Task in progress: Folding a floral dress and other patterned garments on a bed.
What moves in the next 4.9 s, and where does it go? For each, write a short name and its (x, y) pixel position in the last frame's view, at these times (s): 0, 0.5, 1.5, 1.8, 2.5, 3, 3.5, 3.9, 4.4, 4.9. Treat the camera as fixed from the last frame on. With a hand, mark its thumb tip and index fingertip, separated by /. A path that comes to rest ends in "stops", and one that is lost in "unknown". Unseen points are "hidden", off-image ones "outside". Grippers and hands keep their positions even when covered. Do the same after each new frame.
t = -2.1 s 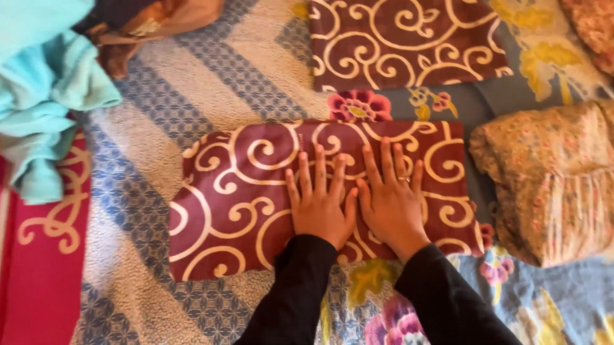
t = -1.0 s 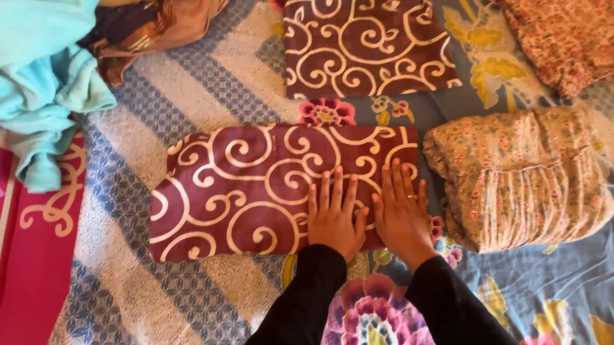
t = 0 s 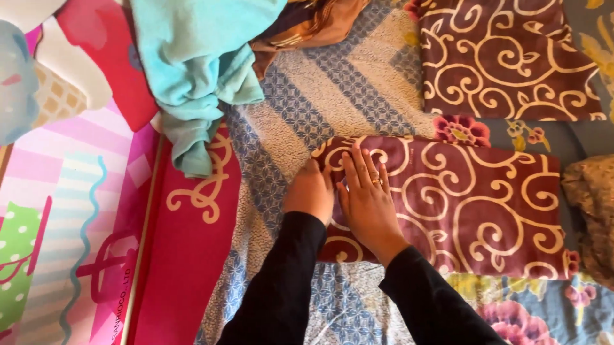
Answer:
maroon swirl-patterned garment: (432, 206) (434, 208) (428, 204) (428, 204) (428, 204) (428, 204) (421, 197) (461, 209) (476, 274) (435, 233)
left hand: (330, 169)/(318, 173) (336, 167)/(342, 142) (339, 185)/(336, 150) (334, 190)/(329, 158) (353, 211)/(350, 178) (377, 242)/(380, 222) (350, 227)/(356, 218) (355, 213)/(367, 196) (357, 213)/(367, 199) (355, 173)/(358, 171)
right hand: (338, 185)/(345, 155) (343, 184)/(350, 153) (342, 184)/(354, 149) (339, 188)/(350, 156) (374, 194)/(384, 162) (458, 253)/(458, 232) (493, 246)/(487, 236) (545, 225)/(541, 211) (575, 230)/(564, 215) (516, 188)/(513, 179)

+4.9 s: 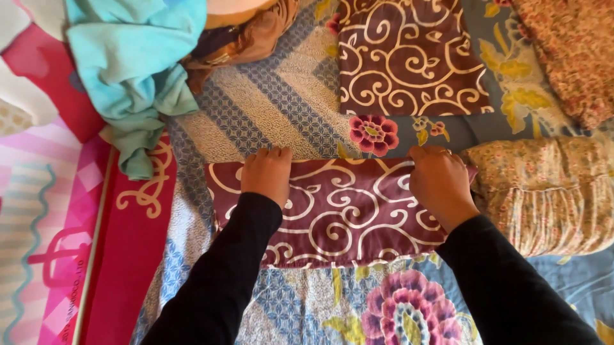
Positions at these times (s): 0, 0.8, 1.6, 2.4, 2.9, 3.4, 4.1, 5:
maroon swirl-patterned garment: (341, 211) (330, 194) (331, 182) (331, 182) (331, 182) (331, 182) (331, 182) (320, 183)
left hand: (282, 166)/(285, 163) (290, 139)/(290, 139) (342, 190)/(320, 151) (344, 189)/(321, 148) (400, 176)/(395, 150) (394, 178)/(385, 144) (265, 150)/(263, 130) (253, 147)/(243, 145)
right hand: (420, 171)/(419, 163) (400, 153)/(401, 142) (364, 175)/(371, 149) (363, 173)/(382, 142) (406, 165)/(415, 138) (401, 168)/(411, 142) (293, 191)/(293, 179) (239, 232)/(237, 210)

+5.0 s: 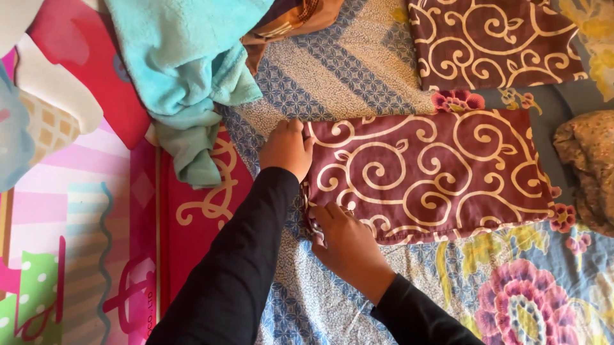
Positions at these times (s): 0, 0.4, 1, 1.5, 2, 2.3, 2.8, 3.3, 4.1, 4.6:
maroon swirl-patterned garment: (422, 177) (436, 180) (490, 179) (473, 173) (466, 176) (473, 178) (470, 178) (470, 178) (470, 178) (462, 176)
left hand: (312, 138)/(300, 136) (318, 129)/(310, 127) (425, 113)/(420, 100) (451, 129)/(448, 122) (451, 135)/(451, 129) (451, 139)/(455, 121) (424, 155)/(419, 119) (424, 161)/(418, 124) (428, 142)/(436, 121) (442, 132)/(448, 114)
right hand: (320, 238)/(313, 214) (336, 235)/(322, 200) (430, 225)/(439, 220) (465, 224)/(456, 205) (459, 223)/(456, 201) (470, 217)/(472, 192) (441, 176)/(456, 146) (438, 182)/(454, 152) (460, 207)/(485, 191) (462, 216)/(480, 202)

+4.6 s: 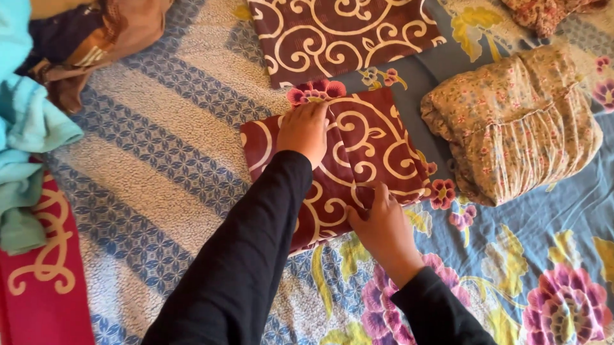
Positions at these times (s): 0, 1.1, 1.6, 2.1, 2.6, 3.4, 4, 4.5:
maroon swirl-patterned garment: (338, 168) (314, 112) (247, 173) (260, 186) (254, 181) (259, 174) (252, 174) (250, 209)
left hand: (326, 123)/(327, 104) (235, 122)/(217, 59) (200, 192)/(173, 161) (224, 197)/(200, 175) (264, 206)/(237, 177) (271, 253)/(265, 230) (264, 249)/(259, 226) (259, 254)/(250, 238)
right hand: (348, 209)/(370, 189) (383, 156)/(370, 98) (309, 173)/(284, 142) (300, 165)/(304, 121) (277, 187)/(278, 149) (321, 223)/(301, 203) (326, 219)/(313, 205) (331, 232)/(323, 222)

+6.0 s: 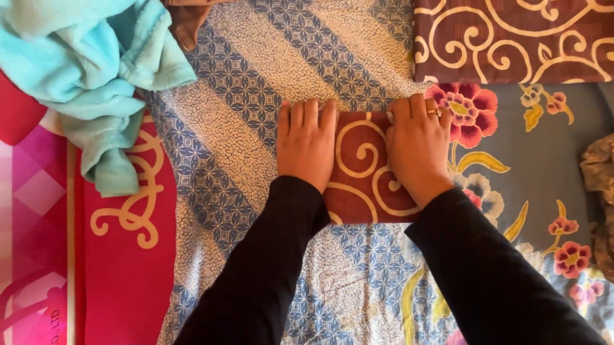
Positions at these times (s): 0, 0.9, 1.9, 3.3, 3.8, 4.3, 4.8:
maroon swirl-patterned garment: (361, 167) (359, 168) (397, 179) outside outside outside outside
left hand: (334, 114)/(329, 102) (358, 166)/(339, 122) (350, 177)/(320, 138) outside outside outside (569, 217)/(572, 184)
right hand: (397, 126)/(398, 113) (373, 154)/(391, 115) (425, 168)/(470, 139) outside outside outside outside

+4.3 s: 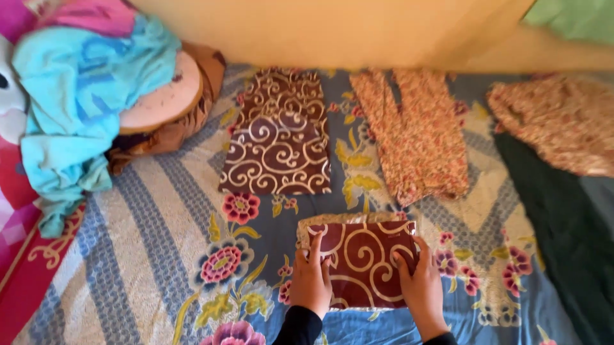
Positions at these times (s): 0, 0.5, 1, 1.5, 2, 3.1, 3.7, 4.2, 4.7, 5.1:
maroon swirl-patterned garment: (365, 265) (355, 269) (357, 261) (366, 248) stops
maroon swirl-patterned garment with gathered waist: (278, 132) (278, 132) (278, 132) (278, 132) (278, 132) (278, 132) (284, 131) (273, 128) (242, 168) (214, 227)
left hand: (325, 260)/(322, 232) (324, 270)/(316, 246) (329, 265)/(320, 239) (351, 252)/(343, 228) (340, 250)/(330, 221) (249, 198)/(252, 181) (263, 201)/(264, 190) (251, 182)/(249, 183) (208, 214)/(216, 203) (171, 261)/(187, 251)
right hand: (396, 255)/(416, 238) (383, 265)/(403, 252) (384, 256)/(409, 239) (369, 251)/(378, 229) (360, 247)/(372, 223) (314, 193)/(303, 173) (313, 190)/(310, 185) (312, 184)/(309, 184) (306, 216)/(289, 204) (291, 263)/(275, 249)

